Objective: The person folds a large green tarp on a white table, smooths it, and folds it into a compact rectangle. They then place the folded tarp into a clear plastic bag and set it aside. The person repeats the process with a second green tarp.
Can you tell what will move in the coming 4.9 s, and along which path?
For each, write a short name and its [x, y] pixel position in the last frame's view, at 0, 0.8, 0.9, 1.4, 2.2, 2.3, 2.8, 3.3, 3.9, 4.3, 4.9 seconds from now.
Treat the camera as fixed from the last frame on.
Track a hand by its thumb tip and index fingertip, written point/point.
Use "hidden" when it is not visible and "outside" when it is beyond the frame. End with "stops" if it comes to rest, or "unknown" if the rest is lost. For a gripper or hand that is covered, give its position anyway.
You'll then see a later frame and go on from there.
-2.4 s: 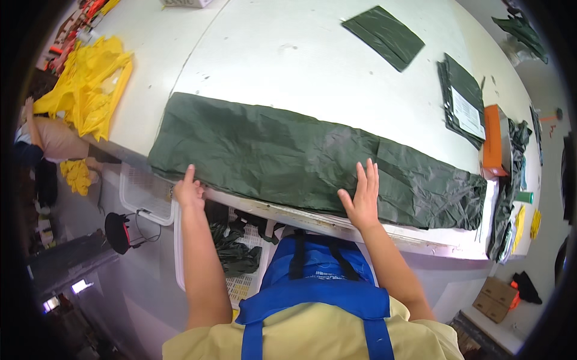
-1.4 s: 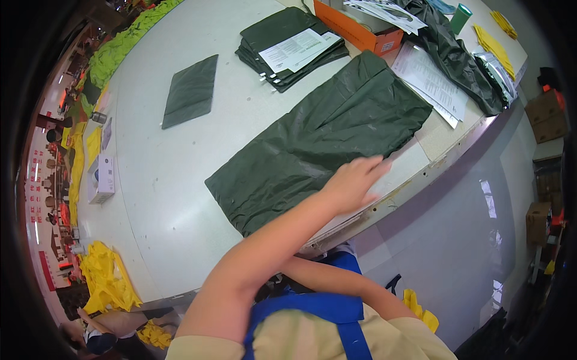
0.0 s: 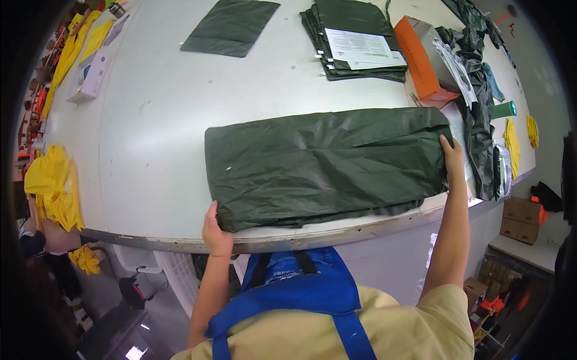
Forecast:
large dark green tarp: [329, 166] [285, 195] [276, 184] [282, 194] [289, 200] [289, 199] [301, 200] [296, 192] [297, 194] [302, 202] [303, 205]
left hand: [226, 220]/[212, 201] [192, 225]/[182, 207] [185, 226]/[174, 208] [187, 236]/[183, 208] [192, 162]/[183, 158] [188, 163]/[183, 156] [285, 164]/[281, 150] [283, 162]/[301, 144] [299, 172]/[307, 171] [304, 191]/[303, 184] [309, 191]/[312, 185]
right hand: [440, 137]/[440, 139] [400, 196]/[400, 190] [397, 166]/[399, 162] [402, 192]/[408, 191] [409, 179]/[411, 186] [400, 184]/[402, 185] [401, 189]/[399, 192] [392, 177]/[401, 155] [392, 186]/[396, 164] [395, 192]/[396, 174] [385, 195]/[381, 180]

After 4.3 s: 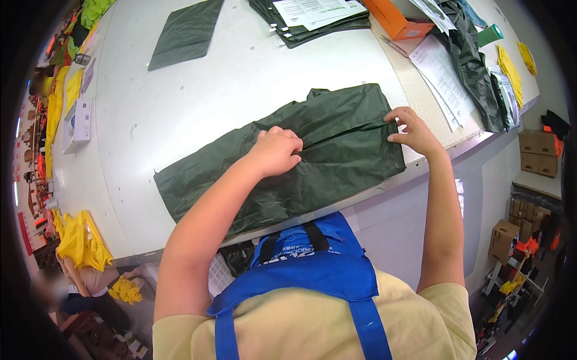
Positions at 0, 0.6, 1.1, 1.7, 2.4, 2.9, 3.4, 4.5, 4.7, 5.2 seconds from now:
large dark green tarp: [298, 173] [299, 176] [300, 177] [301, 171] [304, 157] [279, 165] [283, 165] [257, 171] [252, 171] [247, 167]
left hand: [296, 161]/[293, 154] [300, 160]/[302, 153] [314, 150]/[313, 144] [320, 135]/[319, 121] [348, 99]/[348, 79] [330, 105]/[321, 100] [326, 102]/[326, 100] [200, 182]/[186, 165] [197, 182]/[182, 166] [193, 183]/[178, 169]
right hand: [393, 140]/[389, 122] [383, 146]/[375, 131] [391, 127]/[387, 119] [375, 177]/[375, 174] [386, 164]/[372, 157] [340, 178]/[322, 174] [347, 169]/[362, 150] [339, 99]/[350, 105] [344, 95]/[359, 87] [309, 117]/[311, 92]

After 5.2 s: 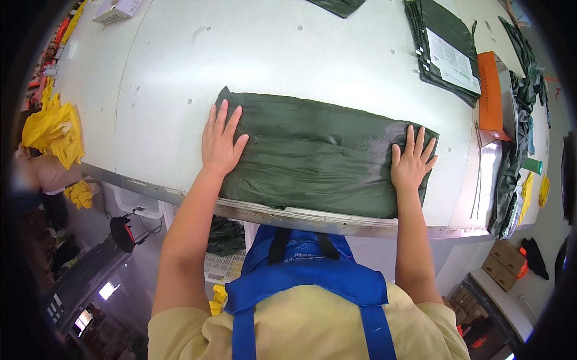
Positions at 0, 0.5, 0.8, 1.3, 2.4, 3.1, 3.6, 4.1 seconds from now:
large dark green tarp: [320, 155] [322, 161] [396, 175] [389, 174] [348, 151] [341, 131] [350, 135] [380, 154]
small red thread snips: [478, 135] [478, 135] [478, 135] [478, 135] [478, 135] [449, 147] [424, 161] [434, 144]
left hand: [245, 135]/[238, 109] [246, 168]/[245, 126] [384, 211]/[390, 169] [354, 190]/[338, 146] [298, 196]/[272, 169] [414, 156]/[409, 155] [417, 151]/[413, 151] [369, 105]/[360, 95]
right hand: [395, 145]/[411, 128] [350, 153]/[343, 133] [389, 155]/[369, 133] [444, 215]/[446, 202] [462, 154]/[470, 152] [456, 154]/[448, 153] [429, 167]/[429, 160] [437, 145]/[444, 136]

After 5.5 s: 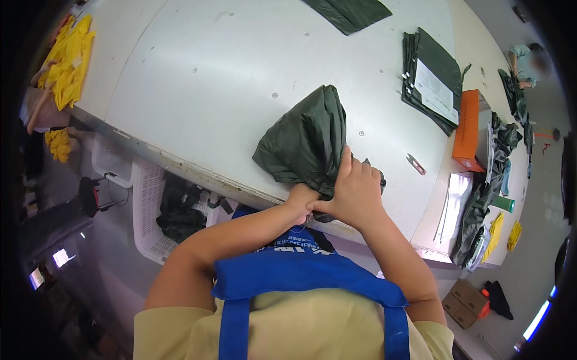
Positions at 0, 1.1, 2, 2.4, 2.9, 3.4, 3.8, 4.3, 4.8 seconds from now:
large dark green tarp: [311, 146] [362, 207] [363, 207] [374, 204] [387, 211] [328, 217] [351, 202] [339, 216] [357, 195]
green and clear pouch with leaflet: [435, 79] [441, 75] [398, 77] [316, 123] [311, 142] [311, 124] [340, 122] [359, 126] [401, 134]
left hand: [326, 192]/[328, 189] [414, 94]/[415, 80] [360, 73]/[352, 66] [279, 160]/[272, 150] [274, 185]/[266, 165] [291, 155]/[299, 148] [307, 177]/[312, 170] [340, 197]/[347, 189] [320, 169]/[331, 151]
right hand: [316, 204]/[354, 149] [372, 247]/[386, 225] [372, 243]/[383, 224] [375, 236]/[385, 219] [384, 239]/[396, 220] [356, 244]/[357, 215] [356, 209]/[372, 192] [355, 187]/[363, 167] [384, 176]/[377, 161]

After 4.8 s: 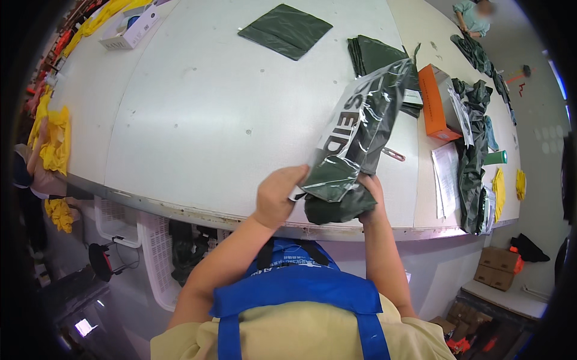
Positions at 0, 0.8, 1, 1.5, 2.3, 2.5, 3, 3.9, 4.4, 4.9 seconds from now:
large dark green tarp: [339, 196] [330, 195] [334, 194] [340, 198] [319, 215] [315, 211] [316, 219] [314, 220] [309, 221] [305, 218]
green and clear pouch with leaflet: [359, 130] [346, 139] [348, 144] [355, 146] [325, 159] [318, 155] [320, 160] [319, 163] [317, 163] [314, 160]
left hand: [299, 183]/[302, 164] [290, 190]/[300, 173] [290, 202]/[298, 186] [294, 201]/[299, 168] [287, 190]/[299, 189] [299, 195]/[307, 187] [300, 217]/[307, 190] [293, 219]/[295, 190] [296, 219]/[303, 197] [289, 217]/[290, 188]
right hand: [358, 172]/[350, 162] [352, 175]/[343, 165] [359, 175]/[348, 165] [369, 176]/[353, 167] [331, 188]/[341, 166] [330, 187]/[334, 177] [327, 181]/[327, 163] [322, 182]/[324, 163] unknown

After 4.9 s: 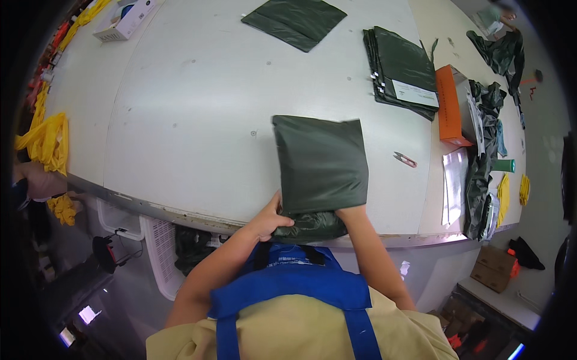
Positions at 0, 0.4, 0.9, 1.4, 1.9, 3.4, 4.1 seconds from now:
large dark green tarp: [311, 225] [304, 229] [313, 243] [306, 169] [314, 172] [338, 203] [333, 224]
green and clear pouch with leaflet: [322, 165] [314, 169] [321, 188] [346, 189] [336, 212] [352, 227] [356, 235]
left hand: [294, 224]/[296, 192] [290, 219]/[291, 192] [287, 230]/[285, 202] [290, 172]/[288, 168] [313, 192]/[298, 170] [329, 222]/[327, 193] [326, 202]/[324, 198]
right hand: [325, 183]/[335, 161] [336, 213]/[348, 193] [348, 224]/[347, 219] [332, 237]/[330, 228] [332, 162]/[333, 140] [343, 189]/[340, 172] [350, 196]/[352, 183]

